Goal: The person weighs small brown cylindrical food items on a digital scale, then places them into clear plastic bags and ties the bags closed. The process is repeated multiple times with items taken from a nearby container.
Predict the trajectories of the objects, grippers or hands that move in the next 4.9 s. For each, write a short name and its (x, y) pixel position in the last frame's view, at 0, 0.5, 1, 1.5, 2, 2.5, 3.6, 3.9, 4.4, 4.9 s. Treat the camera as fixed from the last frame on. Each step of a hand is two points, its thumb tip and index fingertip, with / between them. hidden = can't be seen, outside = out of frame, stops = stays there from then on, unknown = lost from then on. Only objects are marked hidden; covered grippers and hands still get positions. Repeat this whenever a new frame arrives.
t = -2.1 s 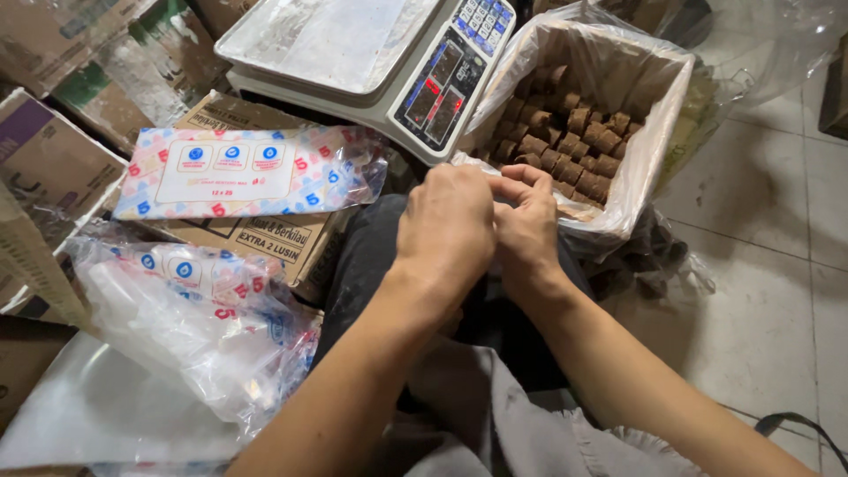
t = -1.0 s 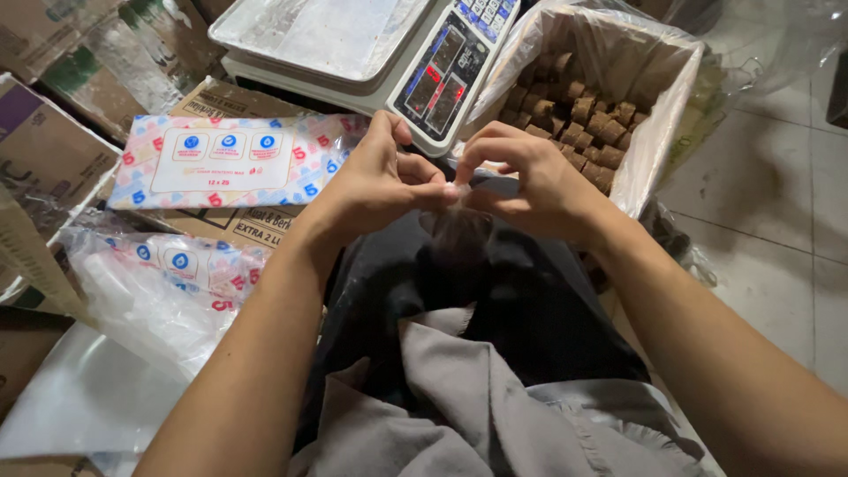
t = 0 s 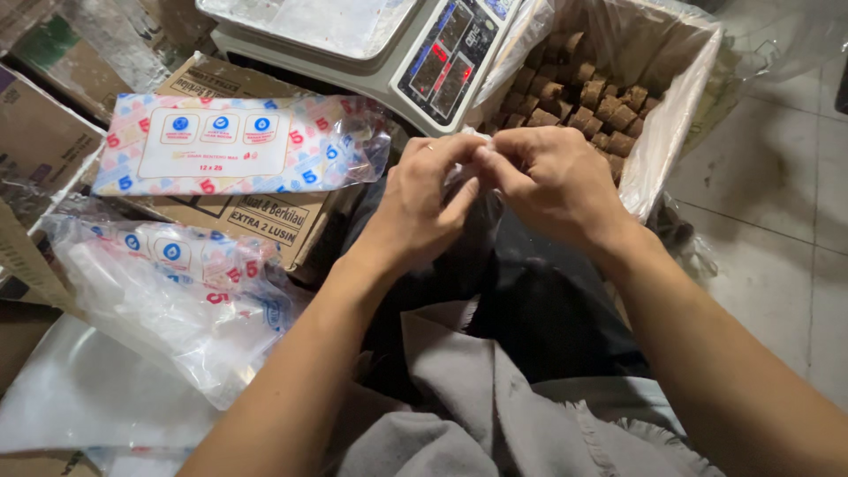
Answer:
small clear bag filled with brown discs: (466, 228) (486, 212) (692, 192) (723, 246) hidden hidden hidden hidden hidden hidden
left hand: (475, 181)/(485, 153) (488, 178)/(501, 164) (703, 152)/(735, 124) (711, 237)/(723, 203) (714, 238)/(719, 204) (682, 208)/(691, 176) (370, 187)/(359, 170) (395, 172)/(388, 154) (494, 129)/(494, 112) (537, 137)/(533, 120)
right hand: (483, 151)/(481, 165) (506, 126)/(501, 166) (803, 68)/(775, 100) (767, 215)/(760, 232) (705, 195)/(690, 195) (717, 169)/(694, 162) (373, 162)/(372, 163) (404, 128)/(412, 127) (575, 142)/(588, 152) (557, 169)/(607, 169)

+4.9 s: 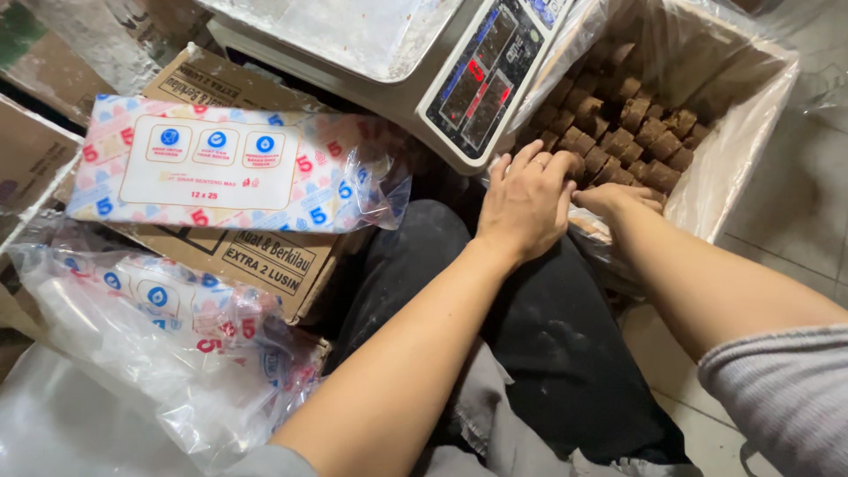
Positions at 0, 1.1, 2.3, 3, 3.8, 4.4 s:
stack of brown sugar discs: hidden hidden outside outside outside (354, 18)
left hand: (571, 187)/(568, 166) (548, 179)/(554, 167) (425, 106)/(386, 63) (399, 82)/(385, 67) (367, 14)/outside (430, 109)/(440, 73)
right hand: (573, 194)/(627, 198) (572, 192)/(655, 193) outside outside outside (602, 84)/(605, 90)

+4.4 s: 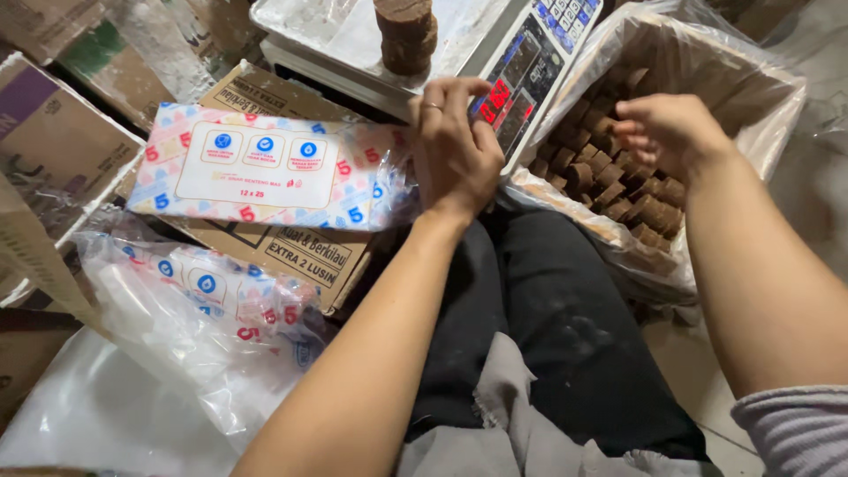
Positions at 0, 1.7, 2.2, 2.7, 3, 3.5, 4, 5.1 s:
left hand: (469, 123)/(480, 91) (482, 154)/(467, 117) (477, 159)/(463, 125) (479, 159)/(484, 148) (480, 159)/(486, 149) (499, 152)/(493, 157) (505, 149)/(496, 165) (504, 149)/(493, 157)

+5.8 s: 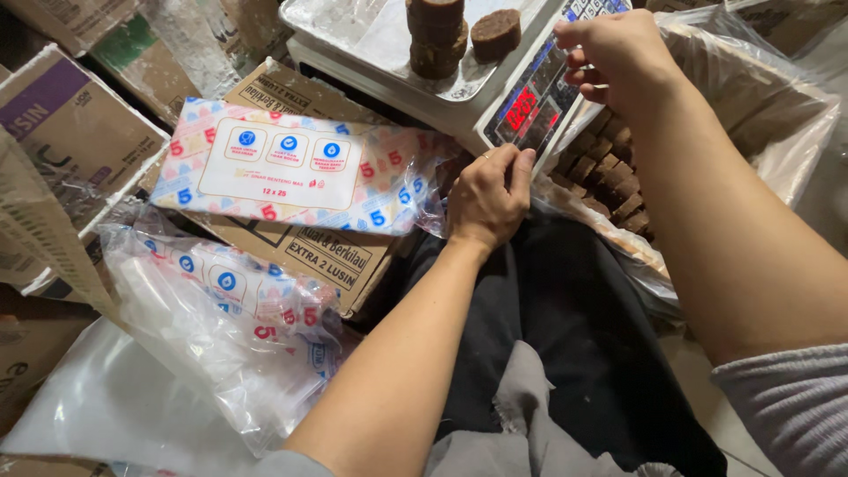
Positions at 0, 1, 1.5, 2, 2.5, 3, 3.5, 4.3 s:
clear plastic bag: hidden hidden hidden hidden hidden hidden (466, 205) (558, 247)
left hand: (528, 151)/(520, 167) (519, 149)/(519, 159) (444, 147)/(458, 164) (418, 223)/(393, 194) (392, 216)/(385, 214) (393, 209)/(382, 212) (440, 210)/(420, 196) (761, 265)/(698, 252)
right hand: (559, 30)/(564, 47) (518, 110)/(524, 117) (451, 176)/(458, 198) (437, 202)/(446, 198) (430, 205)/(442, 204) (409, 195)/(433, 192) (505, 208)/(511, 217) (707, 284)/(721, 279)

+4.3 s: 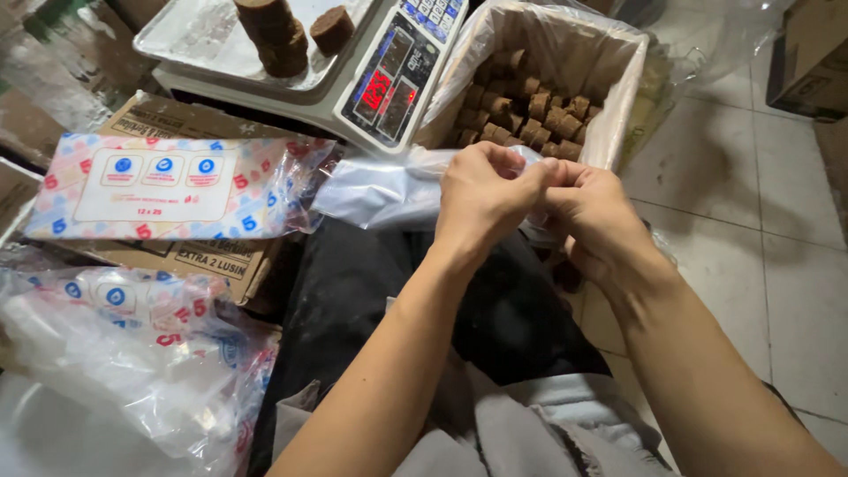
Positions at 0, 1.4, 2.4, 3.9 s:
clear plastic bag: (404, 189) (536, 192) (494, 180) (286, 157)
left hand: (545, 162)/(515, 169) (511, 168)/(512, 162) (477, 163)/(429, 123) (215, 160)/(234, 131)
right hand: (529, 194)/(537, 186) (606, 123)/(574, 128) (541, 126)/(529, 100) (273, 59)/outside

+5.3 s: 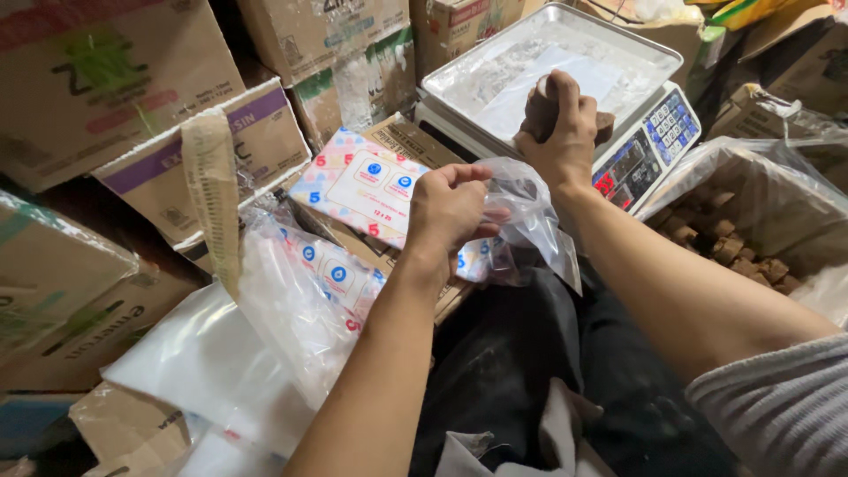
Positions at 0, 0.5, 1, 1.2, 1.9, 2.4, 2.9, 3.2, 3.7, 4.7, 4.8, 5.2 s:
stack of brown sugar discs: (543, 113) (596, 91) (671, 160) (690, 182) (778, 183) (798, 182) (799, 189) (776, 200) (758, 233) (751, 224) (755, 227) (742, 229)
clear plastic bag: (527, 216) (543, 219) (620, 246) (629, 262) (656, 261) (652, 262) (675, 274) (684, 273) (687, 283) (694, 269) (699, 271) (698, 275)
left hand: (480, 185)/(491, 178) (524, 189)/(531, 184) (607, 208)/(621, 200) (632, 220)/(640, 209) (676, 240)/(677, 200) (664, 244)/(680, 193) (693, 256)/(709, 215) (705, 252)/(734, 202) (710, 270)/(725, 226) (695, 252)/(696, 196) (708, 261)/(712, 208) (751, 228)/(711, 203)
right hand: (524, 136)/(556, 74) (558, 119)/(619, 50) (631, 203)/(682, 118) (648, 222)/(709, 133) (739, 221)/(799, 146) (763, 210)/(823, 140) (772, 208)/(823, 148) (749, 220)/(794, 163) (736, 240)/(791, 183) (743, 228)/(798, 176) (738, 238)/(789, 176) (770, 251)/(789, 169)

